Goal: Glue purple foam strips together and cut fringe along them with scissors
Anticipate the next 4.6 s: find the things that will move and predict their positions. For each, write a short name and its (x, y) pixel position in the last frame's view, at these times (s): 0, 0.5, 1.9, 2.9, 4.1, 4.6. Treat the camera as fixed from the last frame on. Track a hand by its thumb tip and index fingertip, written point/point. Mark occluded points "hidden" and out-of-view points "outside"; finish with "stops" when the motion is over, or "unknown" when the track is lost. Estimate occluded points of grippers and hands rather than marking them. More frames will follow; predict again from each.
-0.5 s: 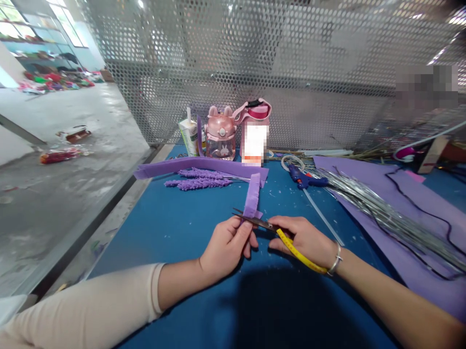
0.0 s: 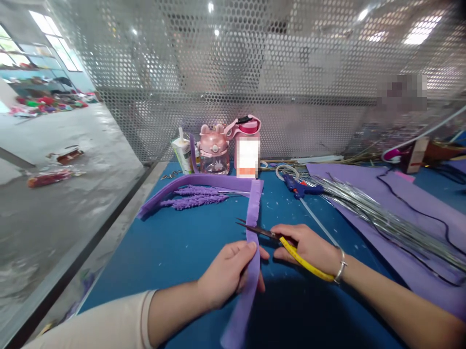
fringed purple foam strip: (252, 247) (243, 239) (245, 243) (241, 236) (246, 241) (245, 239)
left hand: (254, 240)/(267, 258) (249, 238)/(257, 247) (249, 242)/(258, 252) (246, 235)/(251, 245) (250, 242)/(254, 270) (249, 241)/(256, 255)
right hand: (272, 254)/(272, 246) (270, 258)/(271, 249) (273, 274)/(270, 255) (272, 250)/(278, 250) (270, 281)/(281, 254) (269, 273)/(282, 255)

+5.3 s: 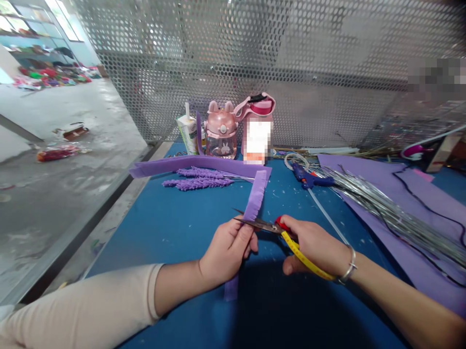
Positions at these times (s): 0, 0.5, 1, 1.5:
left hand: (252, 223)/(256, 241) (253, 223)/(258, 240) (252, 224)/(258, 235) (251, 222)/(259, 226)
right hand: (277, 273)/(285, 237) (275, 265)/(287, 240) (273, 252)/(289, 244) (271, 241)/(285, 237)

